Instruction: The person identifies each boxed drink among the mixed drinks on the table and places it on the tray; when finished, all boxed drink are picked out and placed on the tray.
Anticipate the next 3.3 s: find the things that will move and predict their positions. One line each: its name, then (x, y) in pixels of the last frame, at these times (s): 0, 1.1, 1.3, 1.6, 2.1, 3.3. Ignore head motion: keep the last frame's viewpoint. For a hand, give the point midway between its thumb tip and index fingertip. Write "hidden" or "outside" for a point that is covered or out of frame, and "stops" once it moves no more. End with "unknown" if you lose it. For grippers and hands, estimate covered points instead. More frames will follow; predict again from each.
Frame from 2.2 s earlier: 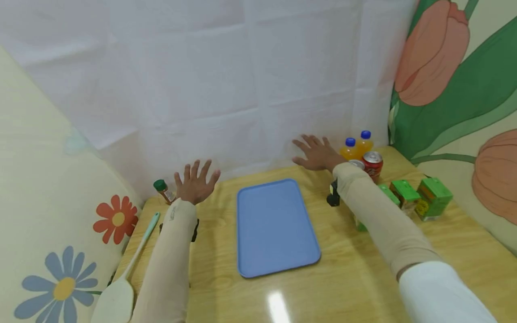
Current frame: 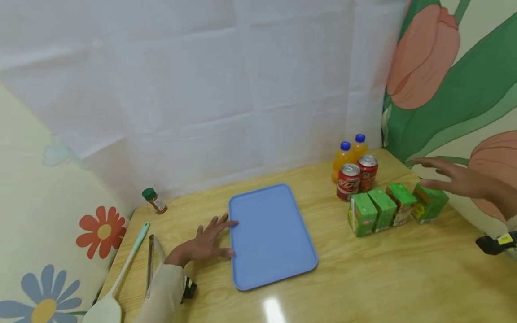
green drink carton: (429, 203) (427, 202) (428, 202) (432, 192) (429, 169) (348, 162)

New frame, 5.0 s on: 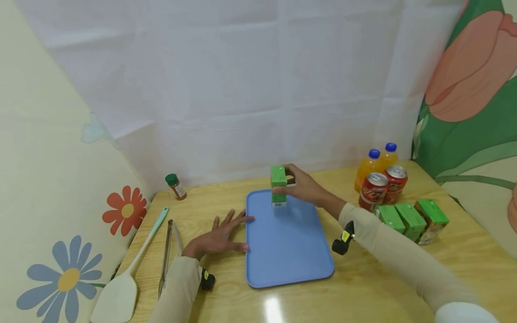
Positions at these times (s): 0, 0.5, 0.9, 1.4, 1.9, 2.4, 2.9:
green drink carton: (279, 186) (263, 188) (257, 192) stops
right hand: (260, 178) (244, 181) (238, 184) (238, 189) (243, 184) (260, 163) (299, 151)

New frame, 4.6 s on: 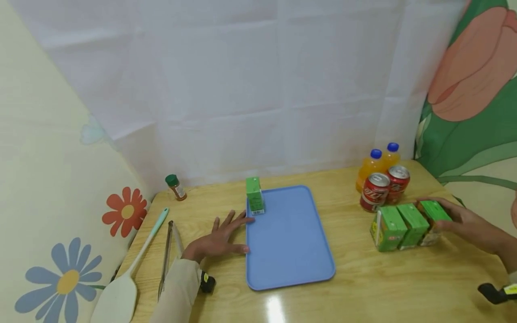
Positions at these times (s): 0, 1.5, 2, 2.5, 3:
green and brown drink carton: (433, 222) (442, 212) (444, 192) (425, 175) (394, 169)
right hand: (405, 205) (422, 198) (425, 180) (410, 161) (378, 156)

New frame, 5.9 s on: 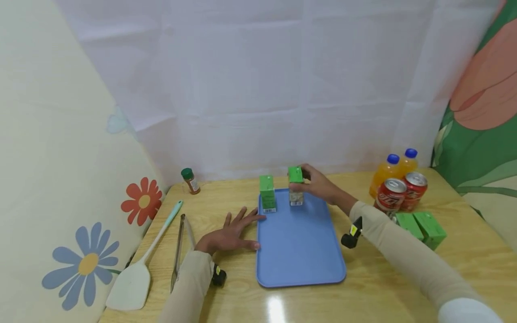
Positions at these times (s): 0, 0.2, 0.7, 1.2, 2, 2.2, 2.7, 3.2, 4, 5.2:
green and brown drink carton: (296, 186) (292, 188) (287, 192) stops
green drink carton: (431, 230) (431, 230) (431, 230) (431, 230) (431, 230) (431, 230) (431, 230) (431, 230) (435, 229) (454, 206)
right hand: (275, 177) (272, 179) (267, 182) (270, 181) (304, 160) (317, 158) (359, 168) (395, 196) (405, 223) (423, 199)

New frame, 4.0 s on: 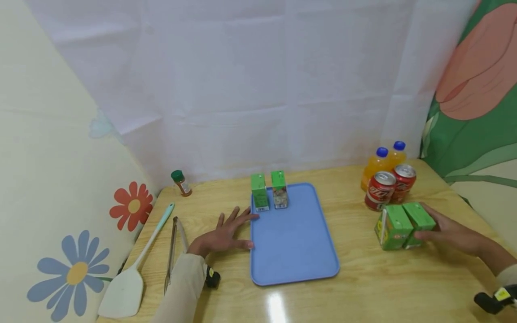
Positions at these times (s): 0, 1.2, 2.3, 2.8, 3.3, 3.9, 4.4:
green drink carton: (418, 223) (434, 201) (386, 166) (357, 163) (336, 162) (317, 167) (306, 175)
right hand: (395, 215) (412, 191) (364, 157) (336, 154) (315, 154) (296, 160) (285, 168)

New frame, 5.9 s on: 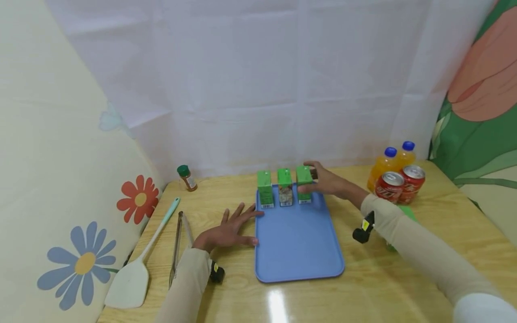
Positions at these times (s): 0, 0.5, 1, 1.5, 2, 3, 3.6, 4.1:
green drink carton with straw: (403, 220) (403, 220) (403, 220) (403, 220) (403, 220) (404, 225) (380, 200) (351, 182)
right hand: (285, 174) (303, 161) (333, 163) (363, 179) (378, 208) (379, 217) (355, 193) (329, 173)

